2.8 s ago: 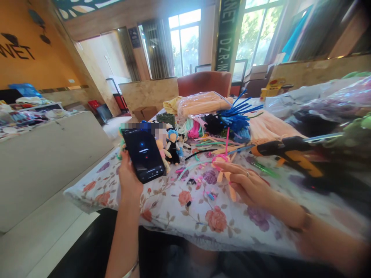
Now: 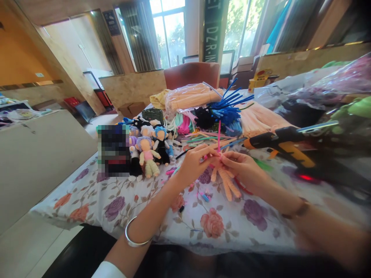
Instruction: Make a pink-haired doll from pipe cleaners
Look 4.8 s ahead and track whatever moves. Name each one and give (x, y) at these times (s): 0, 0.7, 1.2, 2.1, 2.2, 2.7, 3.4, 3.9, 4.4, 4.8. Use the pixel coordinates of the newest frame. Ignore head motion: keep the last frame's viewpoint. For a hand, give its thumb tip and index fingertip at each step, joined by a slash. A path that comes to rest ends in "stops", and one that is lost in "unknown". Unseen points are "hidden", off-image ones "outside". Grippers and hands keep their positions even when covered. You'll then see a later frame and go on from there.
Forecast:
red-handled scissors: (242, 185) (242, 185) hidden hidden hidden hidden (241, 176) (243, 153) (225, 160) (221, 165)
left hand: (219, 158)/(220, 158) (215, 151)/(216, 154) (221, 156)/(220, 158) (223, 156)/(220, 160) (222, 156)/(220, 159) (221, 159)/(217, 159) (205, 146)/(202, 144) (207, 148)/(203, 144) (206, 148)/(202, 147) (209, 148)/(203, 149)
right hand: (221, 157)/(219, 162) (227, 148)/(222, 153) (223, 152)/(220, 160) (223, 154)/(219, 159) (223, 154)/(219, 159) (219, 158)/(216, 161) (239, 174)/(245, 175) (243, 154)/(248, 159) (218, 161)/(219, 165) (215, 169)/(214, 168)

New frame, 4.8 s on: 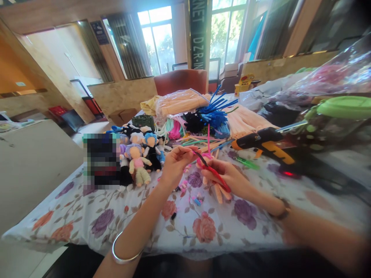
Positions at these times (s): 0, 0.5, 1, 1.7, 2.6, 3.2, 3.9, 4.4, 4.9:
red-handled scissors: (210, 169) (214, 169) (213, 170) (213, 169) (214, 172) (223, 157) (220, 160) stops
left hand: (197, 153)/(191, 154) (198, 153)/(192, 155) (199, 153)/(192, 155) (201, 157)/(193, 151) (200, 155)/(197, 154) (206, 158)/(199, 152) (206, 159)/(201, 149) (205, 157)/(203, 151) (207, 159)/(204, 162)
right hand: (203, 173)/(204, 172) (204, 172)/(203, 170) (202, 174)/(208, 175) (203, 171)/(210, 176) (204, 171)/(209, 172) (210, 157)/(217, 153) (208, 160)/(217, 157) (208, 159)/(219, 155) (209, 163)/(217, 155)

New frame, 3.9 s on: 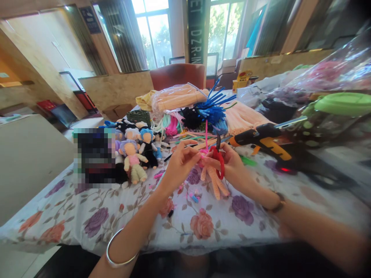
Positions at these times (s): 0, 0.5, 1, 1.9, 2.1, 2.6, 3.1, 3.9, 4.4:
red-handled scissors: (218, 157) (221, 155) (220, 156) (214, 165) stops
left hand: (204, 155)/(199, 145) (203, 154)/(201, 148) (205, 156)/(202, 159) (193, 150)/(190, 152) stops
right hand: (206, 157)/(215, 153) (206, 156)/(217, 152) (207, 160)/(215, 152) (203, 170)/(207, 169) (203, 172)/(209, 170) (202, 173)/(214, 171) (203, 174)/(214, 173) (202, 173)/(209, 173) (203, 171)/(210, 173)

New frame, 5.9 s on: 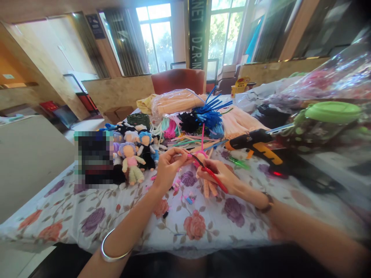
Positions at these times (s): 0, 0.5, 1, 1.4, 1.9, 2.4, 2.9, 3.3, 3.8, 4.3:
red-handled scissors: (207, 170) (206, 168) (213, 158) (211, 160) (214, 161) (210, 162) (207, 167) stops
left hand: (190, 154)/(187, 157) (189, 153)/(187, 156) (193, 155)/(192, 156) (197, 160)/(201, 164) (199, 160)/(198, 160) (193, 155)/(193, 155) (190, 152)/(187, 157) (188, 153)/(186, 158) stops
right hand: (196, 174)/(200, 175) (197, 172)/(199, 173) (202, 157)/(202, 158) (200, 161)/(202, 159) (202, 161)/(213, 159) (200, 160)/(205, 161) (196, 169)/(200, 167) (195, 170)/(200, 169) (195, 170)/(202, 172) (195, 171)/(204, 172)

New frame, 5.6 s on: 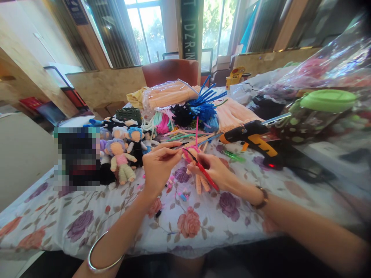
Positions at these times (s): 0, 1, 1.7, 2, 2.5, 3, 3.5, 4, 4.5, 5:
red-handled scissors: (200, 166) (199, 166) (201, 165) (200, 166) (200, 168) (199, 170) (200, 169) (206, 157) (209, 155) (209, 155)
left hand: (183, 152)/(183, 152) (184, 153)/(183, 151) (181, 151)/(180, 154) (181, 151)/(181, 153) (182, 152)/(182, 154) (182, 152)/(182, 154) (183, 152)/(183, 153) (185, 151)/(185, 152) (190, 154)/(193, 153) (189, 150)/(192, 153)
right hand: (187, 168)/(193, 170) (186, 168)/(197, 171) (187, 168)/(197, 172) (186, 169)/(196, 172) (185, 167)/(193, 172) (185, 171)/(189, 173) (185, 170)/(196, 174) (195, 153)/(199, 157) (196, 153)/(195, 155) (195, 156)/(204, 152)

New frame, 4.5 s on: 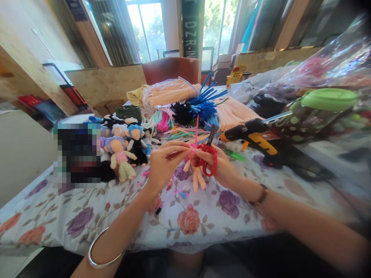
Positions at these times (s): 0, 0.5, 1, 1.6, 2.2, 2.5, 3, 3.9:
red-handled scissors: (209, 153) (210, 153) (207, 156) (204, 160) (203, 161) stops
left hand: (190, 151)/(193, 151) (189, 147)/(193, 151) (192, 151)/(191, 155) (183, 144)/(182, 148) stops
right hand: (196, 150)/(195, 153) (195, 154)/(205, 149) (193, 157)/(206, 153) (190, 162)/(192, 164) (188, 164)/(193, 167) (189, 164)/(196, 168) (188, 164)/(195, 169) (188, 164)/(197, 172)

